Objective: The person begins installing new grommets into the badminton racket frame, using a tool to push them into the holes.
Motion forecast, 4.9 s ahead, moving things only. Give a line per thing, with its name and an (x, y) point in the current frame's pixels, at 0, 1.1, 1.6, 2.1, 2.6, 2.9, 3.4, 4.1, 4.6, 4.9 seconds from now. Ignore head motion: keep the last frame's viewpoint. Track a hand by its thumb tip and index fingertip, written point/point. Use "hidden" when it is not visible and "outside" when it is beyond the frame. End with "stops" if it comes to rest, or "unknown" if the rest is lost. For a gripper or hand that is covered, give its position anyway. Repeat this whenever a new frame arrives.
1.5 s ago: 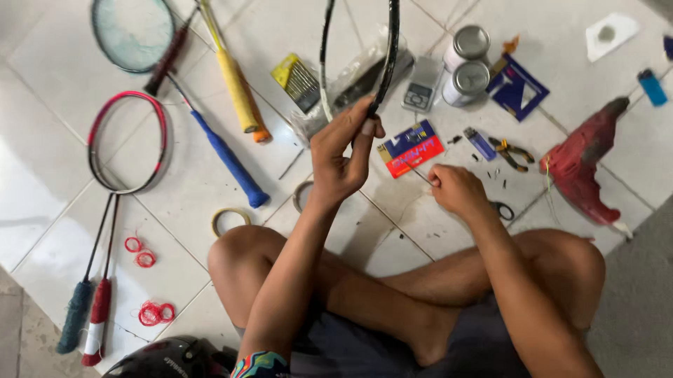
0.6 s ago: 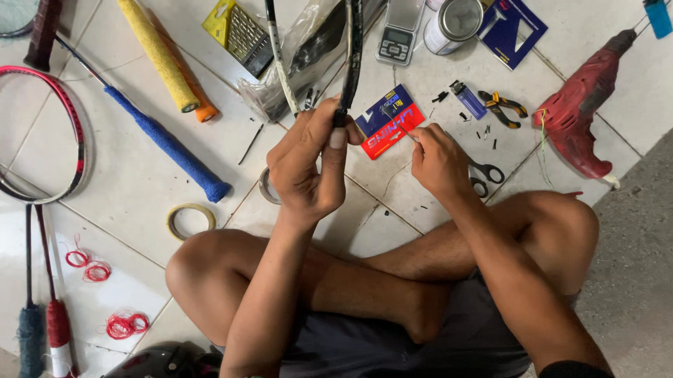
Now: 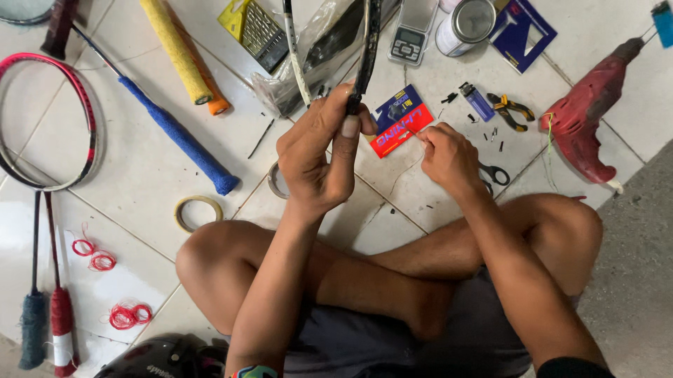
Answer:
black and white unstrung badminton racket: (330, 37) (253, 53) (257, 46) (257, 42) (247, 41) (250, 41) (247, 41) (236, 39) (249, 39) (244, 38)
thin metal awl tool: (412, 131) (424, 181) (423, 181) (413, 178) (413, 176) (413, 172) (413, 181) (409, 176) (471, 171) (502, 152)
left hand: (353, 118)/(355, 85) (332, 234)/(326, 191) (330, 232)/(334, 180) (329, 230)/(329, 180) (321, 225)/(323, 180) (325, 231)/(325, 182) (322, 231)/(322, 182) (312, 235)/(317, 185) (321, 232)/(324, 181) (319, 228)/(318, 181)
right hand: (428, 146)/(421, 140) (479, 176)/(474, 195) (487, 194)/(470, 186) (463, 180)/(455, 177) (470, 167)/(467, 185) (474, 167)/(459, 179) (472, 192)/(457, 183) (451, 179)/(445, 184) (510, 187)/(503, 177) (529, 178)/(534, 170)

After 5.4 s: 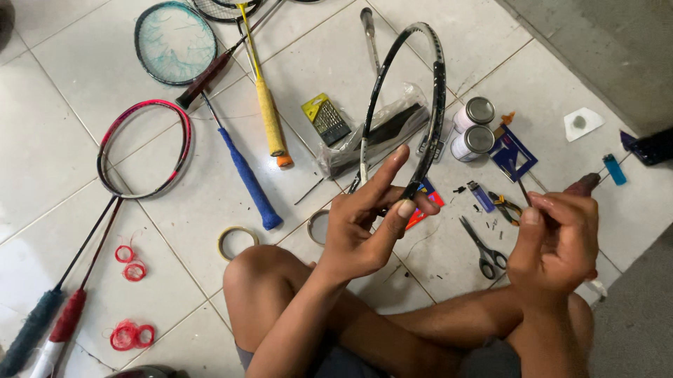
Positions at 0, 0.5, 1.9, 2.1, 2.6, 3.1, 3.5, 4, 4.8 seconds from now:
black and white unstrung badminton racket: (403, 107) (368, 116) (370, 135) (368, 136) (367, 138) (382, 135) (418, 142) (399, 144) (577, 242)
thin metal awl tool: (525, 193) (440, 216) (431, 212) (429, 211) (426, 215) (430, 212) (441, 201) (462, 182) hidden
left hand: (409, 203)/(401, 149) (348, 199)/(325, 180) (364, 211)/(342, 195) (360, 209)/(341, 194) (359, 206)/(340, 191) (377, 211)/(356, 199) (427, 236)/(409, 220) (389, 285)/(385, 221) (473, 233)/(472, 269)
right hand: (536, 207)/(535, 199) (449, 224)/(443, 215) (441, 223)/(435, 214) (439, 221)/(431, 214) (435, 223)/(427, 216) (439, 218)/(432, 214) (481, 192)/(464, 193) (444, 168)/(426, 162) (610, 289)/(641, 278)

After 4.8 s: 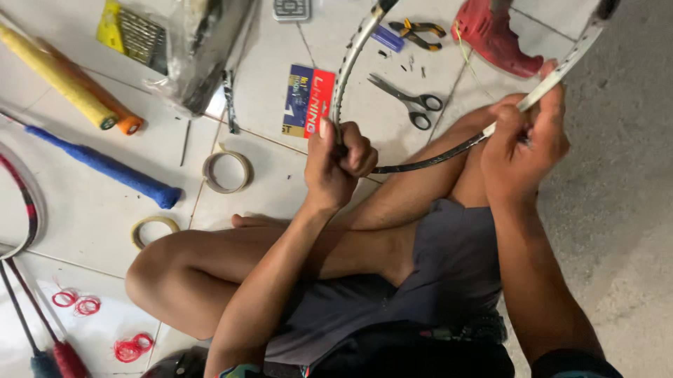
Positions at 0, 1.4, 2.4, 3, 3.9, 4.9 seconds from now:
black and white unstrung badminton racket: (457, 63) (470, 129) (476, 142) (476, 141) (471, 140) (470, 140)
thin metal awl tool: hidden (440, 165) (432, 179) (431, 182) (431, 177) (431, 173)
left hand: (323, 124)/(351, 164) (375, 156)/(373, 190) (380, 164)/(380, 196) stops
right hand: (520, 101)/(551, 69) (428, 196)/(429, 172) (425, 202)/(428, 201) (431, 207)/(429, 200) (427, 205)/(429, 200) (431, 200)/(432, 200)

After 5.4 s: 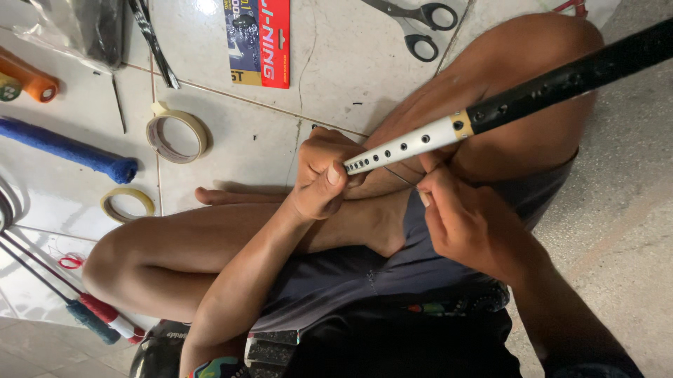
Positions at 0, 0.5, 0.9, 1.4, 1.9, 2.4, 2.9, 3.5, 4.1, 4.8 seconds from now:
black and white unstrung badminton racket: (478, 116) (476, 100) (483, 69) outside outside outside outside (20, 59) (109, 35) (118, 22)
thin metal awl tool: (405, 180) (404, 181) (435, 202) (403, 159) (377, 125) (356, 97) stops
left hand: (337, 161)/(343, 192) (336, 153)/(345, 188) (322, 163)/(327, 183) (7, 213)/(141, 214) outside/(55, 230) outside/(60, 228) outside outside/(27, 181) (4, 166)/(66, 132) outside/(50, 91)
right hand: (418, 193)/(420, 189) (422, 195)/(426, 195) (442, 214)/(444, 215) (393, 5)/outside (330, 57)/(336, 29) outside (282, 28)/outside (316, 87)/outside (364, 35)/outside outside

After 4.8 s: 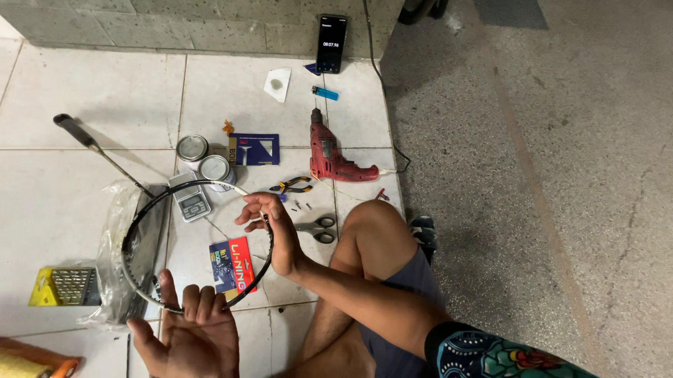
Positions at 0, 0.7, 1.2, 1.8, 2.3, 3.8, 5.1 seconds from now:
black and white unstrung badminton racket: (197, 245) (190, 249) (193, 247) (183, 249) (179, 255) (140, 265) (118, 299)
left hand: (132, 323)/(168, 276) (173, 308)/(106, 305) (181, 296)/(120, 301) (167, 295)/(114, 285) (184, 307)/(105, 302) (121, 311)/(67, 313) (35, 374)/(49, 352)
right hand: (273, 211)/(247, 201) (270, 216)/(243, 211) (270, 215)/(244, 211) (264, 213)/(237, 210) (249, 214)/(233, 208) (306, 202)/(300, 202) (318, 216)/(304, 219)

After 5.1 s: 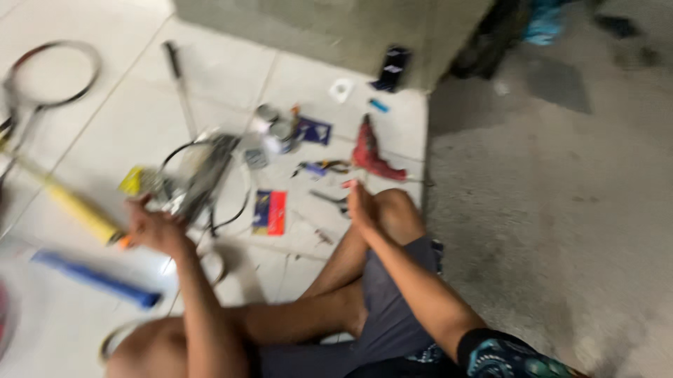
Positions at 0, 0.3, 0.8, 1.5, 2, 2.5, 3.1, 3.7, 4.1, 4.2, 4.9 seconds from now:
black and white unstrung badminton racket: (202, 184) (203, 181) (208, 179) (231, 161) (251, 155) (242, 153) (227, 154) (231, 155) (231, 157) (230, 157) (241, 171)
left hand: (138, 207)/(150, 197) (67, 237)/(135, 207) (173, 209)/(163, 212) (205, 178)/(195, 162) (209, 189)/(204, 182) (196, 188)/(199, 172) (264, 184)/(222, 195) (269, 186)/(216, 203) (268, 186)/(218, 202) (269, 186)/(220, 201) (281, 222)/(246, 211)
right hand: (357, 184)/(343, 187) (352, 190)/(337, 196) (346, 180)/(328, 198) (318, 144)/(319, 131) (339, 164)/(318, 134) (300, 169)/(297, 119) (287, 160)/(279, 111) (292, 162)/(284, 111) (289, 163)/(282, 111) (290, 163)/(282, 111) (315, 117)/(311, 129)

